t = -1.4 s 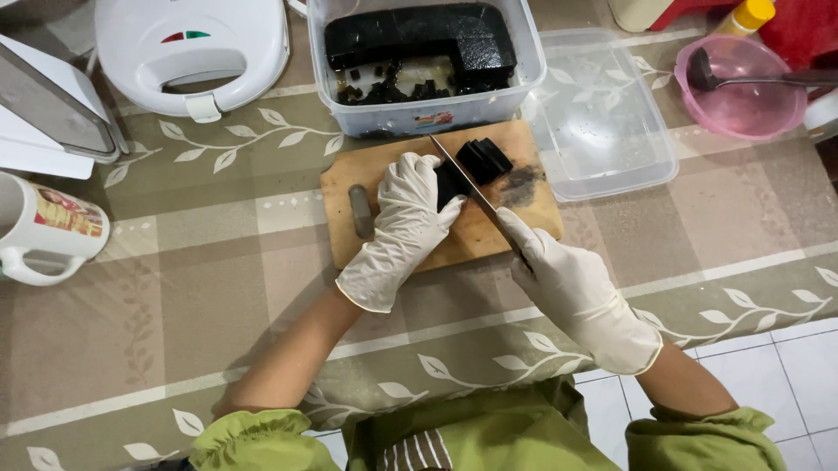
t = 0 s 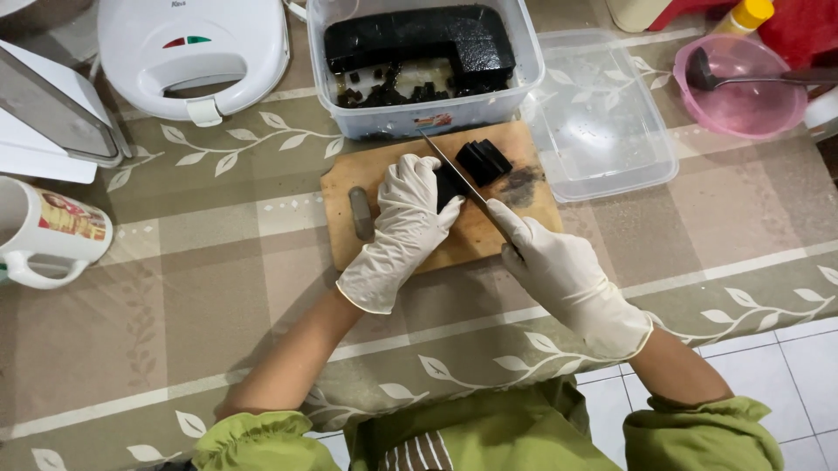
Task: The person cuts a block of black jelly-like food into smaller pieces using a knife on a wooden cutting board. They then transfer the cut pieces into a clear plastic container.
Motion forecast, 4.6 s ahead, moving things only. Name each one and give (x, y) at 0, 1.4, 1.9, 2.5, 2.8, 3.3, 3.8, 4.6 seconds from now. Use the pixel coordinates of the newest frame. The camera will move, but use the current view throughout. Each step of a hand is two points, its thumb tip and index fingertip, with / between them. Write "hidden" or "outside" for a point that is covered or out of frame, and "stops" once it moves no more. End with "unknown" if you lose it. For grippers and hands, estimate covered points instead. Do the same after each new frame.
metal kitchen knife: (482, 204) (479, 217) (496, 236) (489, 221) (491, 212) (498, 217) (488, 198) (490, 217)
right hand: (512, 246)/(491, 201) (502, 250)/(482, 207) (525, 279)/(504, 238) (526, 255)/(491, 219) (528, 250)/(493, 212) (517, 254)/(506, 209) (519, 233)/(496, 196) (514, 258)/(501, 214)

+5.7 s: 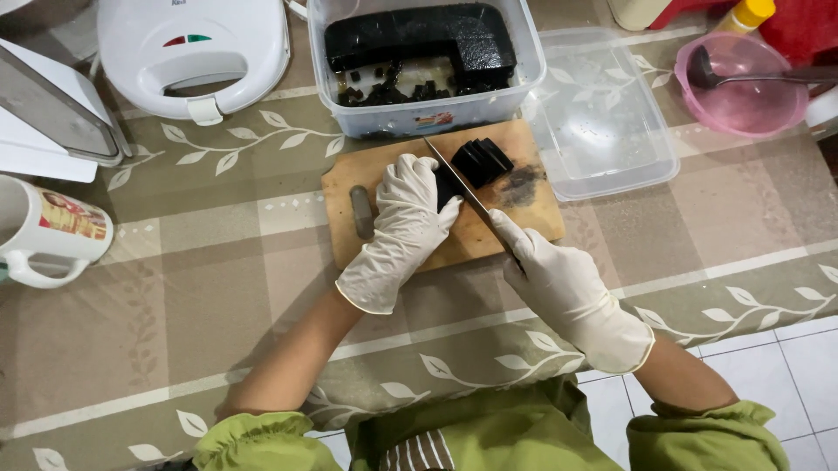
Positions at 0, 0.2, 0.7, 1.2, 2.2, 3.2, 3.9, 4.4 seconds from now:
metal kitchen knife: (484, 213) (481, 212) (482, 216) (479, 217) (491, 235) (505, 211) (487, 219) (484, 225)
right hand: (515, 260)/(494, 215) (509, 254)/(487, 209) (512, 259)/(488, 214) (509, 259)/(485, 215) (524, 271)/(500, 233) (530, 255)/(519, 213) (509, 262)/(494, 216) (505, 267)/(488, 223)

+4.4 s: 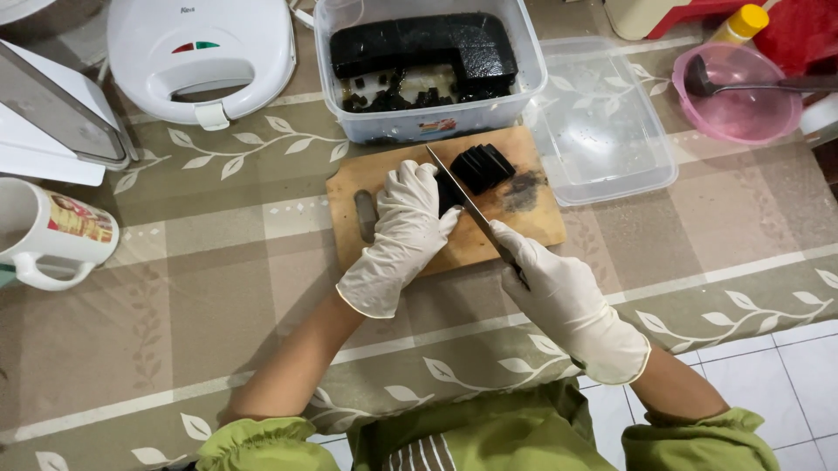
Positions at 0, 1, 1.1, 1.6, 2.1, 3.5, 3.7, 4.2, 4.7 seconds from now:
right hand: (508, 271)/(491, 227) (500, 256)/(482, 218) (501, 257)/(482, 219) (501, 258)/(479, 218) (497, 266)/(476, 225) (511, 257)/(500, 222) (505, 257)/(492, 223) (511, 252)/(502, 214) (502, 265)/(486, 227)

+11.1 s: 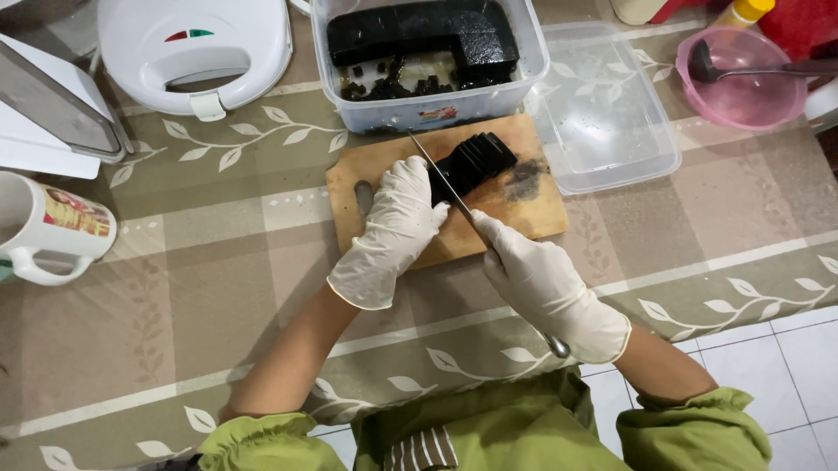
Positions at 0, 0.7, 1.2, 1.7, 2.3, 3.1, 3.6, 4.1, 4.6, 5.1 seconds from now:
metal kitchen knife: (471, 220) (471, 221) (468, 226) (486, 244) (490, 224) (475, 227) (472, 227) (470, 227) stops
right hand: (491, 253)/(472, 217) (486, 256)/(470, 223) (485, 249)/(468, 213) (508, 285)/(497, 255) (502, 253)/(493, 220) (489, 262)/(475, 229) (488, 260)/(470, 222) (488, 262)/(469, 224) (489, 260)/(472, 226) (486, 255)/(469, 221)

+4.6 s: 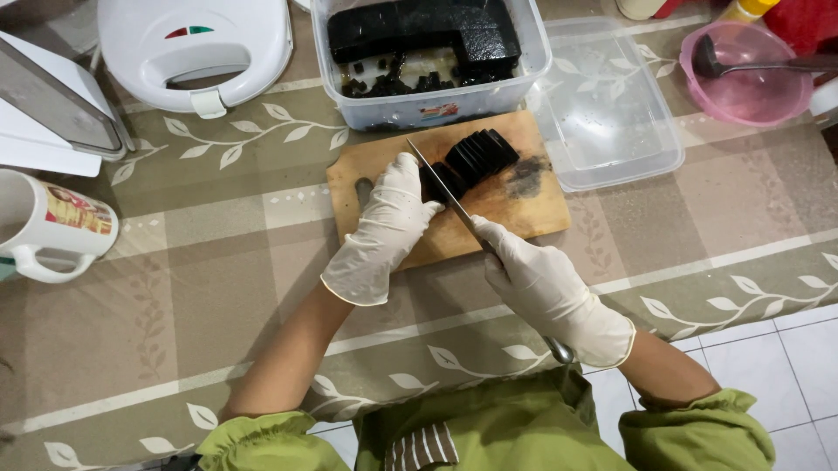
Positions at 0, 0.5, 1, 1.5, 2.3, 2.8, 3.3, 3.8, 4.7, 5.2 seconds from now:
metal kitchen knife: (471, 225) (468, 220) (469, 222) (468, 222) (463, 226) (473, 234) (474, 233) (468, 219) (470, 215) (381, 192)
small black jelly block: (433, 183) (432, 182) (434, 182) (433, 181) (433, 182) (432, 181) (433, 183) (432, 181) (412, 176) (381, 154)
left hand: (437, 203)/(414, 170) (436, 199)/(417, 170) (436, 197)/(419, 170) (438, 197)/(421, 169) (439, 198)/(421, 169) (438, 198)/(420, 169) (438, 201)/(421, 170) (440, 187)/(421, 168) (412, 180)/(404, 156) (375, 144)/(362, 126)
right hand: (491, 258)/(474, 225) (488, 254)/(471, 220) (487, 257)/(474, 226) (486, 254)/(471, 225) (481, 247)/(463, 214) (487, 265)/(477, 232) (488, 265)/(477, 230) (500, 271)/(472, 224) (492, 244)/(480, 217) (418, 219)/(388, 193)

